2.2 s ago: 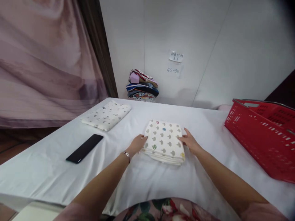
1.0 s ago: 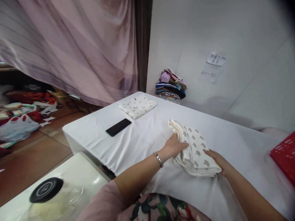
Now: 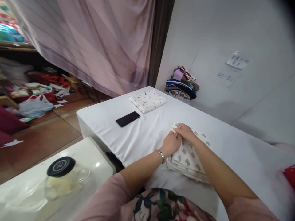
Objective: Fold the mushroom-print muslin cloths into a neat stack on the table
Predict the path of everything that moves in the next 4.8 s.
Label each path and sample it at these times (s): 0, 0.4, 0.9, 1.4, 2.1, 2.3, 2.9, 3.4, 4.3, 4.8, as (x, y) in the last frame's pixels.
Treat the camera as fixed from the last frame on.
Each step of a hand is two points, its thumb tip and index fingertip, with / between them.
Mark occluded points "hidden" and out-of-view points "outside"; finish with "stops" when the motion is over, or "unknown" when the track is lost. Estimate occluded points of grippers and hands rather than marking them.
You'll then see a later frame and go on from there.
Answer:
folded white mushroom-print muslin cloth: (188, 156) (187, 153) (188, 154) (188, 153) (188, 153) (188, 153) (189, 154) (188, 153) (189, 152) (191, 149)
left hand: (180, 136)/(181, 138) (173, 128)/(174, 129) (174, 127)/(174, 126) (175, 125)/(174, 124) (175, 125)/(176, 124) (174, 124)/(174, 125) (174, 124)/(174, 125) (170, 124)/(171, 125) (171, 124)/(172, 125) (171, 126)/(172, 125)
right hand: (175, 129)/(177, 125) (179, 128)/(179, 126) (181, 127)/(179, 124) (181, 126)/(179, 124) (182, 126)/(181, 124) (181, 126)/(180, 125) (187, 131)/(188, 127) (184, 130)/(184, 126) (174, 134)/(174, 126) (170, 143)/(173, 145)

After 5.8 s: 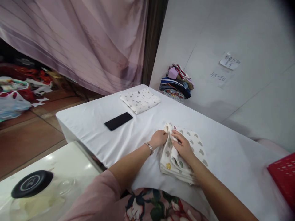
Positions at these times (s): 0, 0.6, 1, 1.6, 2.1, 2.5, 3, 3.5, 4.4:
left hand: (167, 134)/(167, 139) (170, 140)/(170, 143) (169, 138)/(171, 143) (167, 135)/(169, 137) (169, 132)/(171, 136) (170, 132)/(170, 135) (169, 133)/(169, 136) (168, 133)/(168, 136) (167, 133)/(168, 135)
right hand: (174, 141)/(171, 136) (178, 141)/(173, 141) (174, 138)/(175, 143) (177, 140)/(177, 144) (173, 140)/(173, 141) (173, 131)/(170, 128) (173, 127)/(171, 124) (173, 131)/(171, 126) (162, 166)/(161, 153)

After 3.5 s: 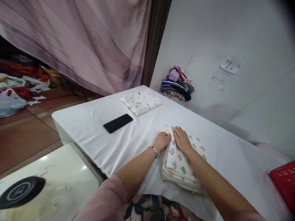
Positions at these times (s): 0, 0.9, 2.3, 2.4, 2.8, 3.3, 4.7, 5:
folded white mushroom-print muslin cloth: (184, 158) (190, 158) (186, 154) (186, 143) (181, 136) (183, 135) stops
left hand: (169, 136)/(169, 139) (168, 136)/(169, 139) (175, 135)/(167, 126) (176, 127)/(167, 118) (172, 133)/(163, 123) (172, 145)/(173, 142) (181, 147)/(179, 148) (179, 153)/(178, 152)
right hand: (174, 134)/(172, 129) (163, 172)/(162, 157) (205, 152)/(210, 144) (205, 146)/(211, 138) (196, 139)/(202, 138) (201, 154)/(198, 148) (196, 155)/(192, 150) (200, 157)/(195, 153)

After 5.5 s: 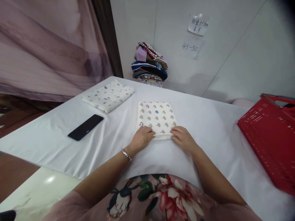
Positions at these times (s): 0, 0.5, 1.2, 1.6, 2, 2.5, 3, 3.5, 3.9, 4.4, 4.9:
left hand: (155, 136)/(155, 135) (154, 135)/(153, 133) (156, 137)/(155, 134) (155, 135)/(155, 134) (155, 139)/(156, 136) (148, 140)/(151, 137) (139, 130)/(137, 133) (140, 133)/(137, 137) (142, 129)/(139, 132) (140, 131)/(138, 134) (141, 127)/(139, 133)
right hand: (173, 136)/(169, 133) (175, 133)/(170, 130) (170, 136)/(167, 132) (172, 134)/(168, 131) (172, 137)/(167, 134) (173, 138)/(167, 134) (167, 135)/(163, 133) (167, 137)/(163, 133) stops

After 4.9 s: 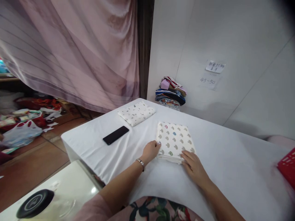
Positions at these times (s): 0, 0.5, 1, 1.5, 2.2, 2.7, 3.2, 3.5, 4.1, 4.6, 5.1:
left hand: (160, 143)/(157, 149) (165, 142)/(165, 134) (163, 143)/(164, 138) (159, 125)/(161, 121) (162, 123)/(165, 120) (171, 130)/(170, 125) (179, 144)/(180, 136) (179, 145)/(181, 137) (179, 148)/(178, 139) (167, 141)/(169, 138) (163, 144)/(159, 138)
right hand: (184, 162)/(180, 155) (184, 161)/(181, 155) (166, 131)/(167, 126) (164, 138)/(164, 132) (161, 140)/(160, 133) (187, 129)/(184, 129) (186, 129)/(184, 124) (186, 127)/(183, 126) (179, 135)/(180, 129) (182, 143)/(182, 138) (194, 147)/(198, 138)

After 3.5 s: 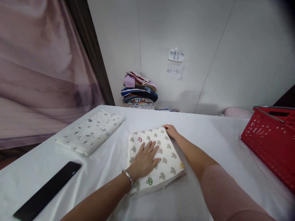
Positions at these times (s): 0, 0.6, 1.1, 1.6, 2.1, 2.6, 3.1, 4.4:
folded white mushroom-print muslin cloth: (155, 157) (154, 156) (154, 156) (157, 157) (162, 162) (163, 159) (164, 160) (160, 162)
left hand: (160, 159)/(160, 147) (160, 165)/(157, 151) (143, 163)/(145, 155) (140, 168)/(133, 159) (131, 155)/(129, 146) (129, 150)/(134, 145) (145, 151)/(146, 142) (138, 150)/(132, 146)
right hand: (164, 129)/(160, 128) (157, 143)/(158, 135) (163, 155)/(162, 146) (176, 154)/(178, 140) (157, 173)/(155, 154) (153, 187)/(150, 167) (154, 190)/(151, 168) (172, 147)/(174, 143)

